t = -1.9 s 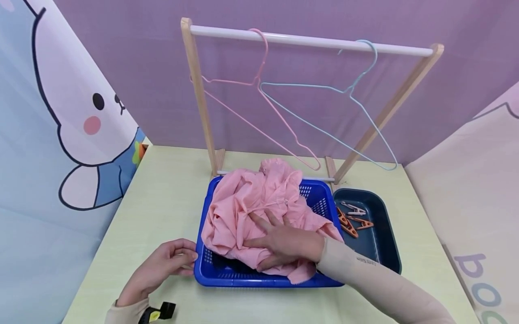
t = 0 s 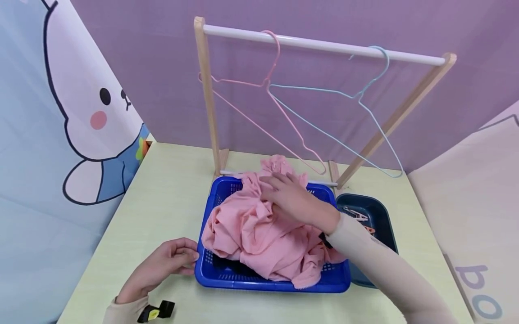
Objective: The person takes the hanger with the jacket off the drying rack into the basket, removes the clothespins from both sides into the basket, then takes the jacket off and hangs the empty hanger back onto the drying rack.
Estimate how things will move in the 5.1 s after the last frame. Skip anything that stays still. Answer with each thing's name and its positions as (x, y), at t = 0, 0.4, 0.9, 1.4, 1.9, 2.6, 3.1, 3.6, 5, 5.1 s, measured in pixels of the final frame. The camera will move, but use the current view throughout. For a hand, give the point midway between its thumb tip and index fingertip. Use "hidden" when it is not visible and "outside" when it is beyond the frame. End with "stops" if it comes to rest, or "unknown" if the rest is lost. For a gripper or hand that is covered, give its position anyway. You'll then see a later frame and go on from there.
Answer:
pink jacket: (269, 227) (273, 228) (270, 226) (270, 226) (269, 228) (265, 234) (265, 235) (264, 234) (268, 241) (266, 242)
right hand: (264, 202) (278, 255) (256, 262) (258, 255) (281, 192) (250, 221) (243, 256) (243, 250) (264, 218) (263, 235)

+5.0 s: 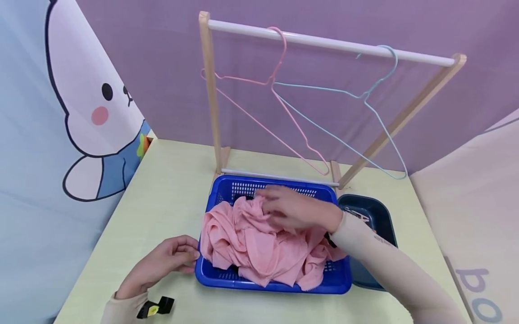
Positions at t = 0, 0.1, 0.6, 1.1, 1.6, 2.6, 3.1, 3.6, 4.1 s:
pink jacket: (269, 241) (267, 242) (270, 240) (269, 239) (269, 238) (259, 235) (260, 234) (261, 233) (266, 230)
right hand: (266, 218) (265, 235) (247, 256) (252, 248) (323, 226) (269, 249) (277, 241) (209, 226) (227, 233)

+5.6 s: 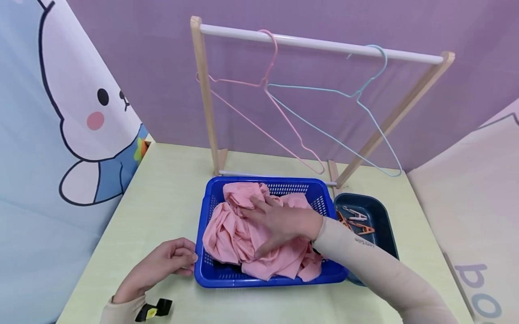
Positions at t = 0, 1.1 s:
left hand: (195, 257) (195, 246)

